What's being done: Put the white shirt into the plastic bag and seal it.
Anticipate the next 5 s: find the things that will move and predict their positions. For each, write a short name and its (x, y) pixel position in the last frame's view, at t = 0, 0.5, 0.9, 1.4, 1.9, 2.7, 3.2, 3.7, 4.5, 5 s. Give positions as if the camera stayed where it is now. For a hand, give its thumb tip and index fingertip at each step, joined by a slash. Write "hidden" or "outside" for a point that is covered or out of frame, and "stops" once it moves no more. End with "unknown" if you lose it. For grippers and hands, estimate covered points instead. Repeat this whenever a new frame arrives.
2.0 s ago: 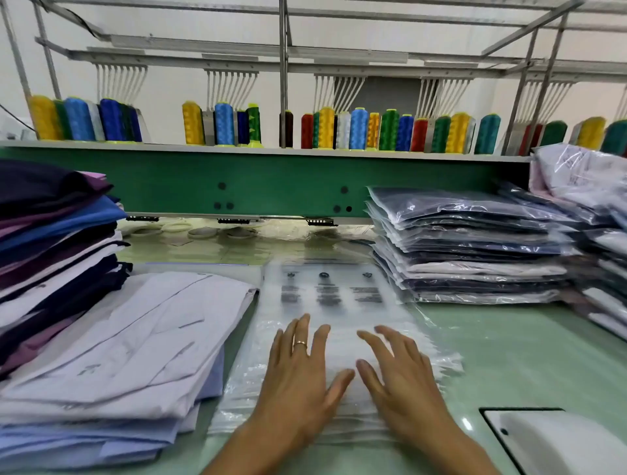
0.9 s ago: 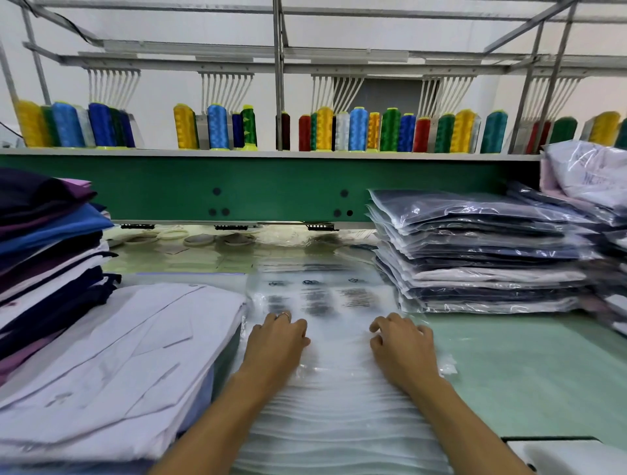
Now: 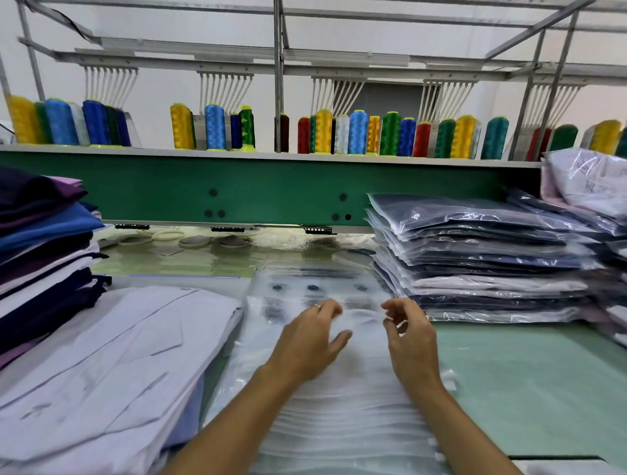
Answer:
clear plastic zip bag: (323, 309) (326, 311) (326, 307) (325, 307) (329, 307) (323, 313) (321, 309) (321, 294) (324, 307) (324, 314)
left hand: (349, 328)/(341, 313) (378, 315)/(375, 315) (297, 322)/(301, 322) (240, 328)/(251, 315) (289, 319)/(285, 312) (294, 340)/(293, 340) (279, 330)/(304, 329) (265, 330)/(285, 278) (265, 340)/(299, 311) (309, 345)/(315, 335)
right hand: (388, 322)/(384, 308) (393, 328)/(381, 312) (405, 329)/(386, 317) (418, 329)/(401, 316) (420, 323)/(408, 315) (380, 326)/(382, 328) (389, 343)/(359, 317) (393, 328)/(390, 280) (399, 341)/(376, 310) (370, 343)/(363, 338)

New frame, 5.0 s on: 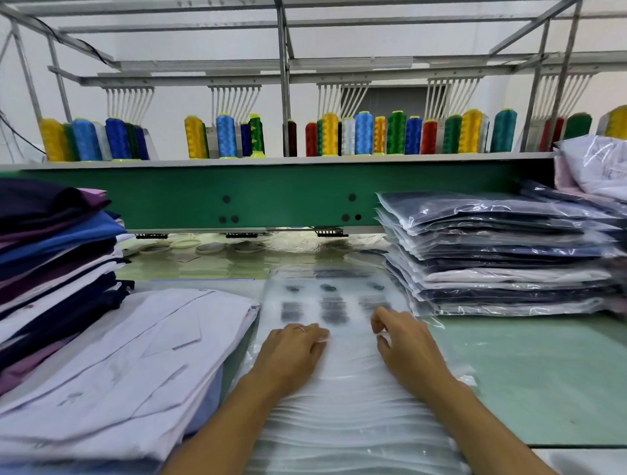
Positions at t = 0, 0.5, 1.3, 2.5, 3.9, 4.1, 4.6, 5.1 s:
white folded shirt: (142, 360) (142, 360) (174, 352) (213, 355) (241, 349) (251, 334) (335, 279) (377, 299)
clear plastic zip bag: (338, 311) (337, 318) (353, 322) (353, 322) (353, 322) (353, 322) (353, 322) (329, 316)
left hand: (323, 339)/(329, 331) (300, 332)/(295, 313) (194, 300)/(181, 302) (164, 326)/(128, 329) (239, 301)/(221, 290) (254, 276)/(236, 269) (298, 263)/(293, 259) (324, 341)/(314, 334)
right hand: (383, 336)/(376, 330) (328, 316)/(332, 315) (208, 321)/(205, 335) (261, 326)/(272, 301) (263, 326)/(259, 326) (269, 305)/(264, 296) (341, 281)/(330, 260) (392, 297)/(370, 279)

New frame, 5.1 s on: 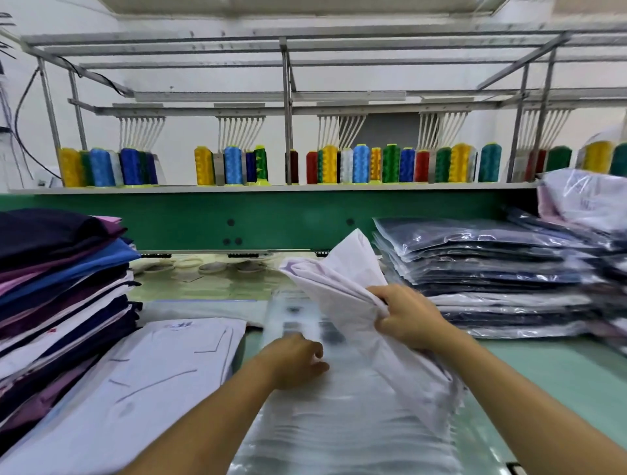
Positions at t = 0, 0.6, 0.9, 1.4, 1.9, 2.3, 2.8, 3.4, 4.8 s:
white folded shirt: (372, 323) (381, 312) (389, 323) (395, 331) (388, 341) (394, 343) (391, 334) (387, 339) (347, 331)
clear plastic zip bag: (328, 338) (317, 331) (314, 333) (324, 296) (316, 278) (316, 296) (331, 290) (348, 297) (335, 306)
left hand: (324, 363)/(313, 356) (319, 333)/(300, 341) (300, 313)/(303, 318) (322, 264)/(315, 283) (352, 277)/(345, 272) (322, 298)/(321, 307) (354, 267)/(359, 253) (380, 296)/(398, 273) (375, 309)/(398, 299)
right hand: (386, 322)/(366, 305) (396, 311)/(370, 286) (408, 326)/(380, 306) (407, 332)/(378, 313) (405, 337)/(381, 330) (408, 337)/(400, 332) (390, 319)/(368, 307) (384, 319)/(382, 318) (359, 306)/(364, 293)

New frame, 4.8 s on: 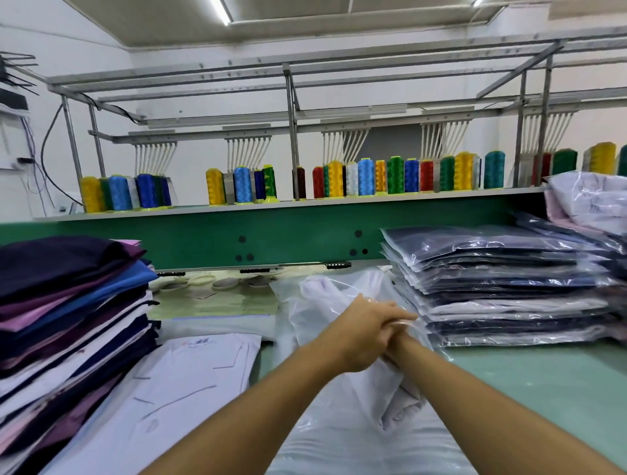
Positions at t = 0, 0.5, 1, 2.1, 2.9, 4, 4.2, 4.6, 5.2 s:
white folded shirt: (361, 343) (353, 334) (335, 342) (336, 347) (337, 345) (339, 339) (344, 350) (347, 361) (346, 355)
clear plastic zip bag: (348, 318) (355, 314) (336, 328) (342, 343) (340, 345) (341, 343) (345, 352) (349, 365) (348, 360)
left hand: (388, 320)/(409, 310) (320, 368)/(325, 308) (320, 387)/(317, 323) (315, 400)/(299, 363) (303, 388)/(339, 382) (268, 378)/(284, 377) (276, 399)/(286, 400) (279, 427)/(288, 426) (303, 349)/(300, 338)
right hand: (371, 318)/(375, 305) (354, 315)/(356, 324) (333, 308)/(347, 308) (335, 364)/(345, 337) (376, 388)/(380, 382) (443, 367)/(428, 365) (450, 386)/(433, 393) (433, 417)/(435, 427) (383, 336)/(379, 330)

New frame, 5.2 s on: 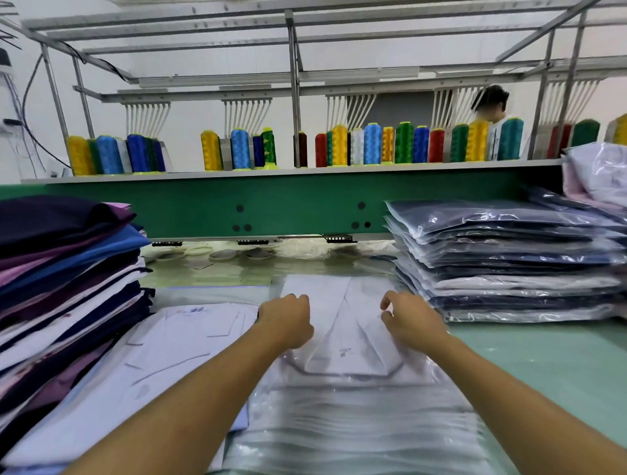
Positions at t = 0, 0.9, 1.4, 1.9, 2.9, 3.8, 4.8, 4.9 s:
white folded shirt: (345, 328) (346, 330) (346, 330) (346, 330) (346, 330) (366, 331) (369, 334) (370, 335)
clear plastic zip bag: (347, 333) (349, 334) (349, 334) (349, 334) (349, 334) (369, 333) (372, 335) (373, 336)
left hand: (301, 320)/(298, 310) (333, 289)/(323, 279) (327, 287)/(307, 280) (333, 302)/(310, 287) (310, 345)/(283, 334) (311, 348)/(311, 327) (321, 335)/(320, 323) (320, 335)/(317, 323)
right hand: (385, 309)/(381, 304) (336, 292)/(342, 277) (364, 286)/(371, 286) (358, 295)/(360, 279) (370, 347)/(383, 325) (323, 370)/(332, 333) (321, 338)/(321, 336) (321, 338)/(322, 338)

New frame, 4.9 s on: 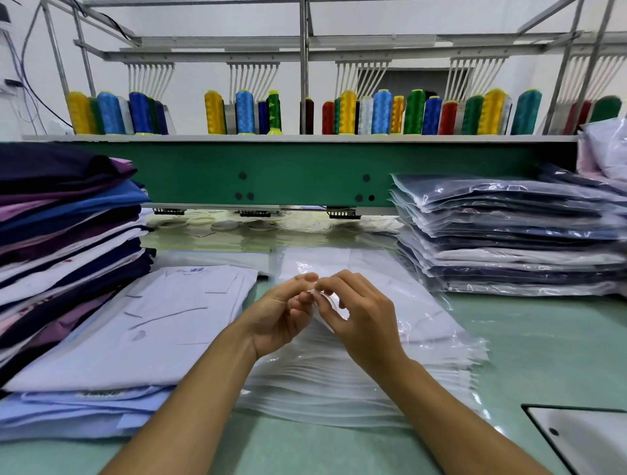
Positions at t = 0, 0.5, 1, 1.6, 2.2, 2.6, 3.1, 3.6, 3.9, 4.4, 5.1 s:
white folded shirt: (367, 294) (355, 288) (341, 279) (339, 275) (338, 272) (338, 272) (338, 272) (338, 272) (337, 271) (335, 271) (314, 273)
clear plastic zip bag: (370, 297) (357, 290) (343, 280) (341, 275) (340, 272) (340, 272) (340, 271) (340, 271) (339, 270) (335, 271) (315, 274)
left hand: (318, 289)/(315, 278) (287, 269)/(284, 269) (272, 273)/(264, 277) (262, 276)/(258, 275) (258, 276)/(253, 275) (258, 278)/(252, 274) (255, 279)/(249, 275) (253, 281)/(248, 278) (253, 287)/(246, 285) (285, 251)/(298, 262) (282, 263)/(279, 246)
right hand: (319, 289)/(320, 290) (341, 291)/(343, 292) (360, 288)/(363, 289) (385, 279)/(386, 279) (399, 273)/(400, 271) (407, 268)/(407, 268) (414, 267)/(415, 264) (423, 267)/(423, 263) (430, 264)/(428, 264) (384, 277)/(377, 275) (353, 282)/(352, 275)

